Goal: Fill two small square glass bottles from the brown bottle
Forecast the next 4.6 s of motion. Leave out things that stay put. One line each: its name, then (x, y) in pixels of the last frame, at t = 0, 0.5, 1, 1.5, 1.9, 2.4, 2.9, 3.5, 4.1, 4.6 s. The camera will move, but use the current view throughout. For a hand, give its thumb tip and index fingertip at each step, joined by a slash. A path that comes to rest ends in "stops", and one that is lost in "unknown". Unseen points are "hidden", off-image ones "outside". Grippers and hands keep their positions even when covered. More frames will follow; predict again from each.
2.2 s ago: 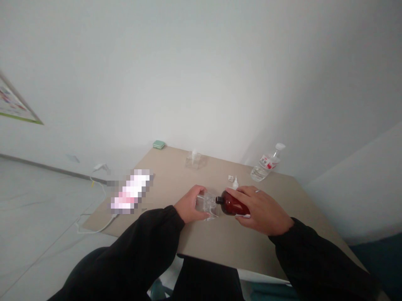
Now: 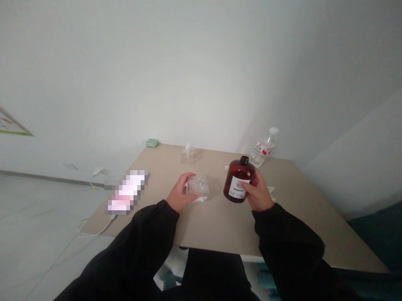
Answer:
brown bottle with white label: (239, 180) (232, 184) (226, 190) stops
left hand: (200, 196)/(194, 176) (201, 198)/(198, 176) (203, 201)/(200, 179) (204, 202)/(201, 181) stops
right hand: (238, 182)/(244, 164) (228, 195)/(229, 168) (228, 199)/(222, 175) (229, 198)/(221, 176) stops

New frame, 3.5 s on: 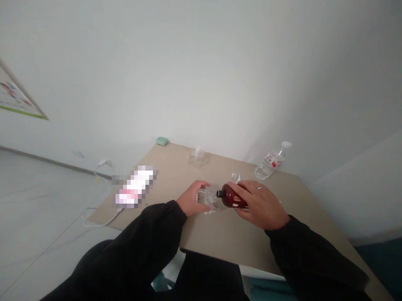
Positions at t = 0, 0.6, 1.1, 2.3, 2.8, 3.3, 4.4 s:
brown bottle with white label: (234, 196) (234, 196) (235, 197) (234, 196) (238, 190) (225, 169) (223, 172)
right hand: (238, 204)/(228, 184) (238, 204)/(228, 184) (238, 204)/(228, 184) (238, 204)/(228, 183) (235, 201)/(238, 175) (222, 173)/(232, 158) (254, 180)/(247, 175)

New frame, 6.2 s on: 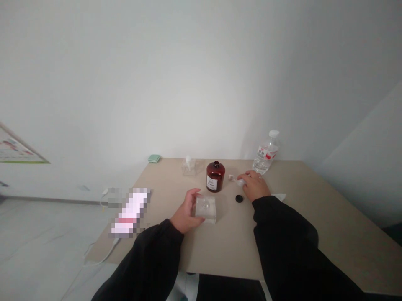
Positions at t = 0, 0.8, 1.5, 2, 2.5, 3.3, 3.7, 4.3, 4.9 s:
small square glass bottle: (205, 209) (205, 209) (205, 207) (201, 208) (204, 209) (203, 212) (206, 220) (206, 216) (206, 220)
crumpled white tissue: (279, 197) (279, 197) (216, 197) (201, 199) (204, 203) (206, 205) (205, 207) (204, 203) (201, 206)
left hand: (204, 220)/(200, 191) (204, 220)/(200, 191) (206, 221)/(200, 191) (205, 220)/(198, 189) (204, 219)/(198, 189) (211, 225)/(196, 192) (216, 247)/(201, 209) (210, 232)/(200, 186) (217, 226)/(200, 196)
right hand: (247, 184)/(238, 178) (254, 186)/(244, 174) (221, 201)/(215, 194) (195, 212)/(200, 200) (208, 210)/(199, 204) (207, 209)/(199, 201) (210, 213)/(201, 203) (201, 216)/(204, 208) (203, 208)/(203, 203)

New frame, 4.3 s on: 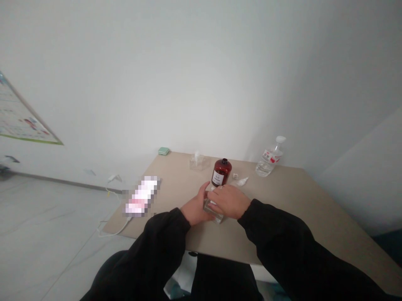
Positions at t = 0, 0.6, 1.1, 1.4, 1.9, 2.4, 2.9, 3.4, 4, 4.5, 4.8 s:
small square glass bottle: (213, 206) (213, 209) (217, 205) (216, 201) (218, 197) (218, 199) (218, 197) (217, 198) stops
white spray nozzle: (242, 181) (242, 181) (242, 181) (242, 181) (242, 182) (258, 170) (227, 181) (220, 190) stops
crumpled white tissue: (212, 194) (209, 196) (239, 186) (261, 193) stops
left hand: (216, 220)/(209, 179) (222, 215)/(208, 188) (222, 218)/(207, 186) (218, 213)/(213, 180) (220, 210)/(215, 180) (218, 211)/(214, 181) (219, 211)/(213, 180) (218, 210)/(217, 183) (218, 211)/(222, 185) stops
right hand: (209, 204)/(211, 199) (211, 198)/(211, 194) (237, 177)/(237, 182) (255, 186)/(260, 187) (249, 186)/(238, 180) (256, 173)/(256, 167) (225, 185)/(224, 178) (218, 197)/(217, 186) (224, 191)/(221, 189) (224, 196)/(219, 186) (225, 196)/(220, 188)

